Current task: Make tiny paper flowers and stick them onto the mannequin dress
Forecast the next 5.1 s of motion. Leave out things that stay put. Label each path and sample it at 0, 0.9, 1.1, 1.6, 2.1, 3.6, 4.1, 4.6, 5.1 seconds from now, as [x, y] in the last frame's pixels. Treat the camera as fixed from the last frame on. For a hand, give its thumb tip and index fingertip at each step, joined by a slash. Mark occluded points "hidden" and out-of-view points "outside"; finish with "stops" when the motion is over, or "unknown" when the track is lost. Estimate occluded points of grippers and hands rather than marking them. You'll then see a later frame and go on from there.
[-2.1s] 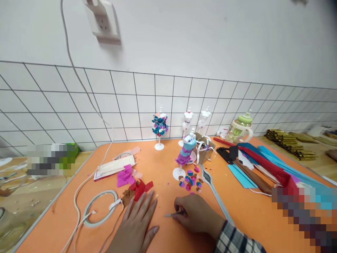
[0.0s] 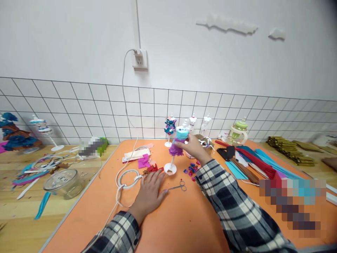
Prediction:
small mannequin in blue and purple dress: [179, 143] [165, 171] [165, 173] [170, 170] [169, 166] [171, 169] [169, 169] [165, 171] [166, 167]
pink paper flower: hidden hidden [198, 160] [198, 160] [174, 160] [173, 159] [170, 159] [162, 161] [163, 155]
left hand: [165, 188]/[165, 175] [169, 180]/[168, 180] [168, 183]/[168, 174] [163, 163]/[160, 145] [173, 153]/[173, 147] [178, 159]/[178, 149] [173, 160]/[172, 152] [165, 161]/[165, 149] [169, 155]/[167, 148]
right hand: [174, 144]/[178, 138] [203, 154]/[200, 156] [200, 159]/[199, 160] [200, 161]/[199, 162] [173, 160]/[175, 155] [174, 161]/[175, 139] [187, 153]/[187, 138] [195, 160]/[197, 160] [192, 155]/[194, 156]

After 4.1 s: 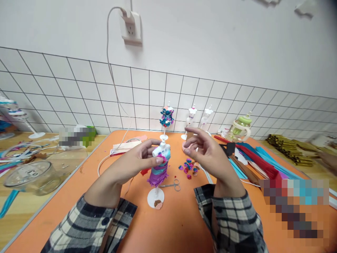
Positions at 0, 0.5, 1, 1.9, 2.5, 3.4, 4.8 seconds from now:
pink paper flower: [161, 155] [152, 157] [153, 151] [158, 152] [159, 155] [158, 153] [156, 150]
purple paper flower: hidden [194, 153] [191, 148] [164, 155] [166, 155] [164, 155] [163, 152]
left hand: [165, 158]/[165, 147] [154, 157]/[156, 143] [160, 151]/[159, 141] [166, 153]/[168, 147] [172, 164]/[173, 151] [167, 158]/[167, 149] [163, 157]/[162, 146]
right hand: [183, 150]/[184, 131] [191, 156]/[193, 156] [189, 150]/[191, 151] [165, 158]/[164, 156] [168, 157]/[171, 155] [188, 152]/[188, 152] [193, 161]/[195, 158]

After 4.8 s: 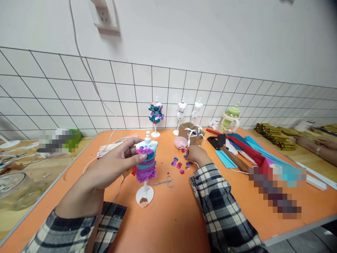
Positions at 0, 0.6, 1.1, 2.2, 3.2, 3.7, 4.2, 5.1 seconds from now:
purple paper flower: [149, 152] [150, 151] hidden [150, 150] [153, 155] [149, 151] [145, 148] [143, 146]
brown paper flower: hidden hidden [189, 150] [157, 153] [159, 156] [154, 153] [152, 149] [149, 147]
right hand: [186, 157]/[188, 153] [186, 155]/[183, 151] [189, 153]/[190, 153] [156, 158]/[163, 154] [155, 161]/[157, 134] [150, 159]/[153, 133] [184, 160]/[184, 159] [180, 165]/[181, 165]

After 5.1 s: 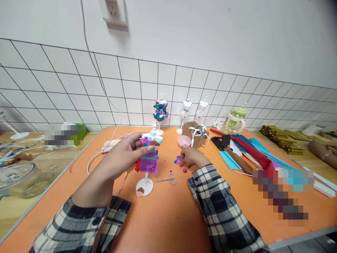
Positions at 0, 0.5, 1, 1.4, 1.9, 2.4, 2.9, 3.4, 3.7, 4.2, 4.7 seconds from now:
small mannequin in blue and purple dress: [150, 157] [150, 157] [151, 156] [150, 156] [156, 162] [158, 165] [157, 168] [161, 162] [159, 166] [152, 161] [152, 161]
pink paper flower: [144, 141] [145, 141] [146, 141] [145, 140] [149, 141] [150, 144] [152, 147] hidden hidden hidden hidden
purple paper flower: [148, 142] [149, 142] [150, 141] [149, 141] [153, 142] [153, 145] [156, 148] hidden hidden hidden hidden
brown paper flower: [155, 143] [156, 144] [156, 143] [156, 143] [158, 145] [158, 147] [161, 151] [159, 145] [157, 147] [147, 143] [146, 142]
magenta paper flower: hidden hidden [185, 170] [187, 168] [165, 151] [165, 151] [165, 156] [164, 148] [163, 151] [154, 147] [153, 147]
left hand: [160, 148]/[155, 142] [159, 147]/[156, 143] [160, 147]/[156, 141] [159, 145]/[156, 141] [162, 148]/[161, 142] [162, 151]/[164, 141] [166, 156]/[168, 144] [168, 154]/[166, 135] [166, 153]/[163, 140] [156, 149]/[155, 138] [155, 149]/[155, 138]
right hand: [183, 164]/[183, 163] [183, 158]/[185, 156] [187, 175]/[186, 169] [187, 170]/[187, 168] [163, 153]/[167, 152] [161, 152]/[175, 149] [165, 155]/[162, 136] [164, 149]/[170, 134] [164, 154]/[171, 139] [186, 156]/[185, 157] [178, 155]/[180, 153]

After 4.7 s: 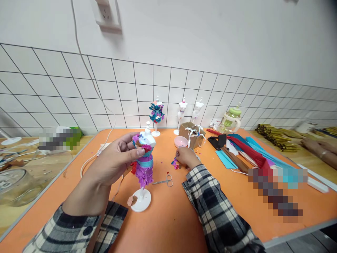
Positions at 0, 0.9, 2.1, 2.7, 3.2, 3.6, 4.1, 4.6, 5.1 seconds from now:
small mannequin in blue and purple dress: [145, 163] [149, 165] [154, 180] [152, 172] [131, 160] [123, 171] [127, 181] [131, 187] [131, 192]
brown paper flower: [138, 144] [141, 141] hidden hidden [117, 129] hidden hidden hidden hidden
magenta paper flower: [146, 148] [148, 146] [152, 156] [150, 147] [122, 131] hidden hidden hidden hidden
teal paper flower: [175, 158] [156, 147] [159, 159] [156, 155] [126, 141] [113, 150] [119, 161] hidden hidden
red paper flower: hidden hidden hidden hidden hidden [177, 166] [182, 156] [126, 173] [129, 170]
left hand: [147, 151]/[149, 140] [150, 149]/[152, 142] [153, 161]/[158, 152] [152, 156]/[157, 151] [123, 140]/[137, 132] [116, 150]/[126, 145] [120, 163]/[133, 158] [138, 171]/[132, 171] [131, 173]/[134, 168]
right hand: [175, 156]/[177, 154] [151, 150]/[158, 139] [153, 164]/[162, 135] [151, 162]/[170, 134] [173, 145]/[174, 138] [177, 166]/[177, 163] [184, 159]/[184, 157] [116, 191]/[147, 172] [124, 178]/[148, 169]

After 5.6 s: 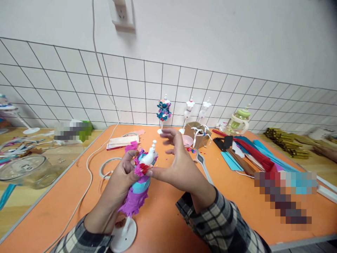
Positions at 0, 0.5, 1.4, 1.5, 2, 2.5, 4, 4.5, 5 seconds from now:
small mannequin in blue and purple dress: [140, 185] [142, 186] [140, 184] [140, 183] [137, 180] [139, 183] [141, 185] [140, 182] [138, 173]
bright pink paper flower: hidden hidden hidden hidden [147, 167] [143, 166] [144, 168] [140, 164] [137, 155]
left hand: [151, 176]/[141, 156] [137, 178]/[147, 156] [150, 172]/[138, 160] [152, 172]/[138, 160] [136, 160]/[145, 158] [140, 163]/[145, 161] [138, 176]/[144, 163] [143, 169]/[146, 165] [139, 158]/[146, 156]
right hand: [145, 173]/[159, 137] [141, 182]/[154, 132] [143, 169]/[137, 170] [144, 169]/[138, 175] [134, 180]/[150, 169] [136, 174]/[148, 168] [143, 174]/[160, 144] [137, 181]/[148, 139] [199, 156]/[198, 155]

